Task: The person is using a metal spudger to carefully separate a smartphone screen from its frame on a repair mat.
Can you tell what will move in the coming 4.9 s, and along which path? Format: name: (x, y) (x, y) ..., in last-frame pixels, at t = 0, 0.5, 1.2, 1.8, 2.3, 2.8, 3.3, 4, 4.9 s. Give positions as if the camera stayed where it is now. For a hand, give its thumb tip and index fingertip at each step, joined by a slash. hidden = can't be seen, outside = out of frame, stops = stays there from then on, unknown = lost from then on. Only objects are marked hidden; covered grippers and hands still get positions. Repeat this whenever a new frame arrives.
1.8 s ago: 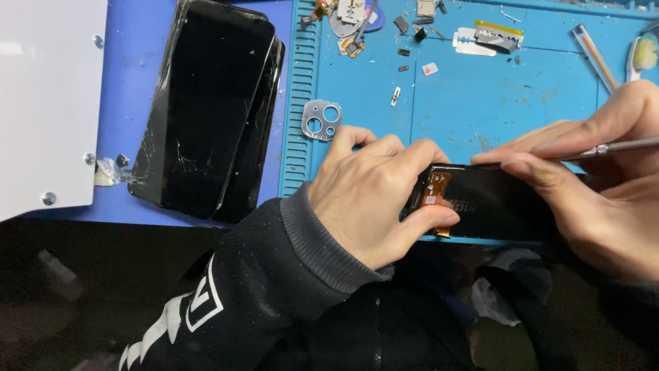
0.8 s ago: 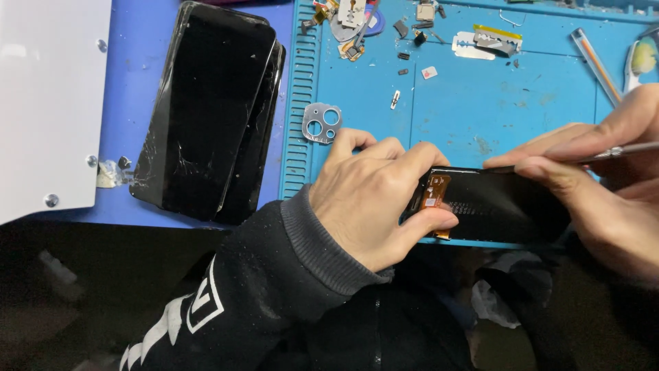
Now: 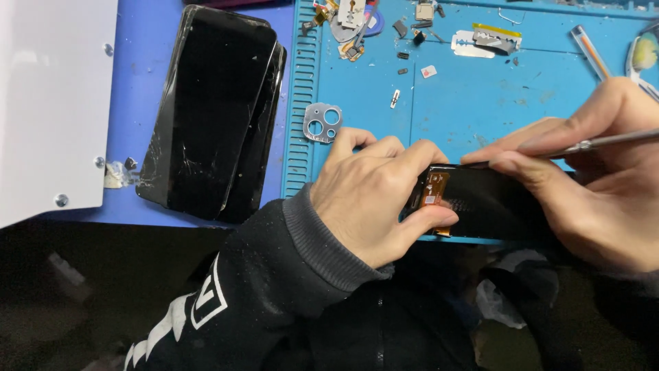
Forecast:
black phone screen with orange flex cable: (497, 201) (501, 205) (500, 204) (497, 203) (497, 200) (499, 201) (513, 219) (536, 220) (536, 221)
metal spudger: (576, 148) (599, 156) (599, 157) (612, 155) (583, 147) (598, 148) (626, 159) outside outside
left hand: (454, 221)/(437, 172) (457, 222)/(439, 175) (457, 222)/(440, 177) (454, 221)/(438, 176) (455, 220)/(437, 170) (456, 221)/(438, 174) (460, 235)/(437, 187) (472, 233)/(444, 182) (476, 237)/(448, 181)
right hand: (506, 147)/(548, 132) (526, 147)/(572, 138) (524, 147)/(563, 135) (531, 151)/(528, 173) (516, 141)/(531, 142) (527, 139)/(568, 127) (523, 177)/(564, 175) (539, 171)/(575, 166) (541, 173)/(579, 167)

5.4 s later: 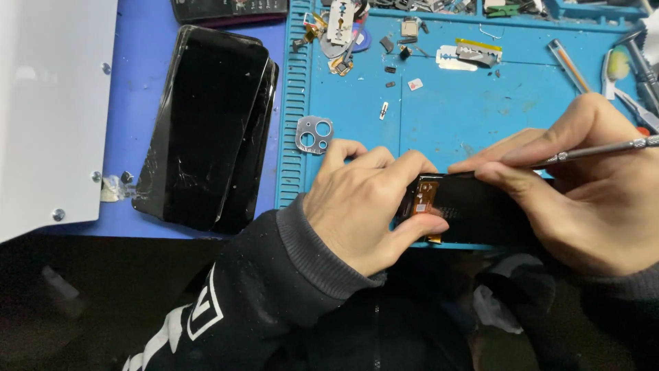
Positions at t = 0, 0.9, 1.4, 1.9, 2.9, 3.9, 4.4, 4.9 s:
black phone screen with orange flex cable: (487, 210) (474, 213) stops
metal spudger: (563, 157) (561, 168) (560, 167) (536, 167) (533, 168) (551, 170) (565, 169) (536, 174)
left hand: (445, 228)/(426, 179) (437, 232)/(422, 190) stops
right hand: (493, 161)/(532, 154) (492, 173)/(480, 180) (492, 174)/(477, 179) (479, 162)/(497, 159) (477, 164)/(509, 154) (483, 177)/(476, 182) (494, 172)/(476, 177) (504, 177)/(485, 162)

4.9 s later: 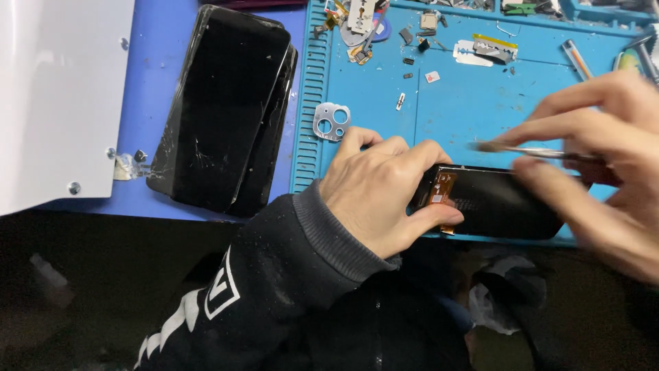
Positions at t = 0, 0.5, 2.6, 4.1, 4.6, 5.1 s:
black phone screen with orange flex cable: (498, 202) (495, 201) (527, 189) (531, 197) stops
metal spudger: (571, 156) (503, 163) outside hidden hidden (655, 180)
left hand: (460, 222)/(439, 171) (456, 222)/(435, 174) (464, 199)/(477, 158) (513, 199)/(511, 173) (510, 201)/(504, 176) (510, 197)/(503, 172)
right hand: (532, 159)/(513, 141) (482, 171)/(469, 149) (639, 174)/(607, 177) (623, 177)/(589, 187) (633, 169)/(602, 173) (578, 169)/(545, 180)

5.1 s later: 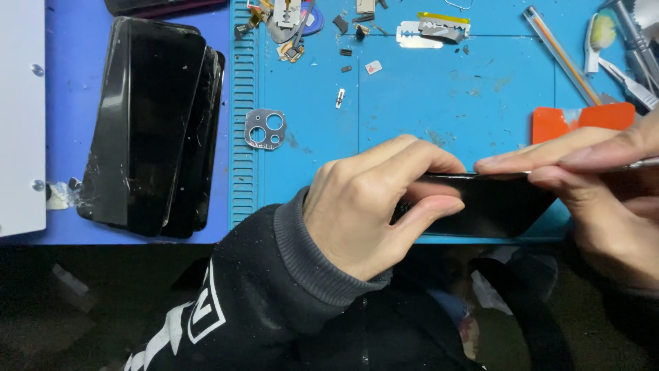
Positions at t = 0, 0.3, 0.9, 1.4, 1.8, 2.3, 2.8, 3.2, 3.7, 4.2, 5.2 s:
metal spudger: (622, 167) (629, 167) (637, 166) (640, 166) (625, 162) (646, 165) (648, 165) (640, 166) (639, 164) (638, 162) (647, 170)
right hand: (538, 159)/(508, 170) (545, 156)/(519, 174) (567, 156)/(534, 161) (560, 159)/(522, 176) (534, 154)/(507, 172) (559, 155)/(524, 167) (562, 158)/(529, 170) (555, 153)/(525, 170) (568, 160)/(529, 172) (544, 151)/(513, 166) (557, 152)/(533, 169)

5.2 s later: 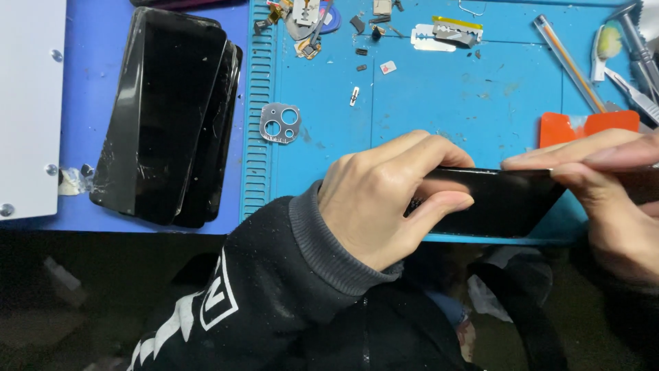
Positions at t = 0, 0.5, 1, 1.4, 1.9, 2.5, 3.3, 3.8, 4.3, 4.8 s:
black phone screen with orange flex cable: (486, 202) (489, 198) (482, 198) (484, 209) (482, 203) (484, 200) (494, 191) (491, 194) stops
metal spudger: (644, 167) (623, 161) (575, 152) (539, 146) (619, 96) outside hidden hidden hidden hidden
left hand: (466, 198)/(456, 169) (470, 196)/(461, 164) (467, 201)/(464, 100) (473, 206)/(436, 75) (469, 202)/(442, 71) (472, 201)/(483, 162) (482, 196)/(482, 160) (481, 201)/(484, 160) stops

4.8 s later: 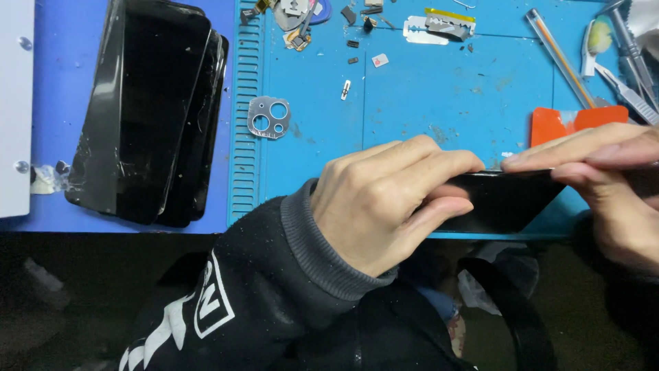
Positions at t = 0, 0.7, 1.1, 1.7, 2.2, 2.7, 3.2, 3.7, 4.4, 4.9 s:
black phone screen with orange flex cable: (480, 202) (466, 206) (451, 207) (434, 196) (441, 198) stops
metal spudger: hidden (615, 161) (596, 154) (571, 145) (554, 138) (562, 148) (543, 145) (557, 148) (538, 145) (534, 147)
left hand: (471, 209)/(475, 168) (442, 206)/(442, 104) (398, 209)/(387, 176) (394, 204)/(380, 175) (395, 205)/(386, 174) stops
right hand: (563, 154)/(533, 167) (554, 158)/(551, 163) (535, 163)/(534, 178) (489, 149)/(466, 154) (481, 144)/(454, 155) (487, 147)/(472, 164) (473, 145)/(453, 153) (479, 145)/(467, 161) (467, 141)/(452, 153) (464, 141)/(454, 153)

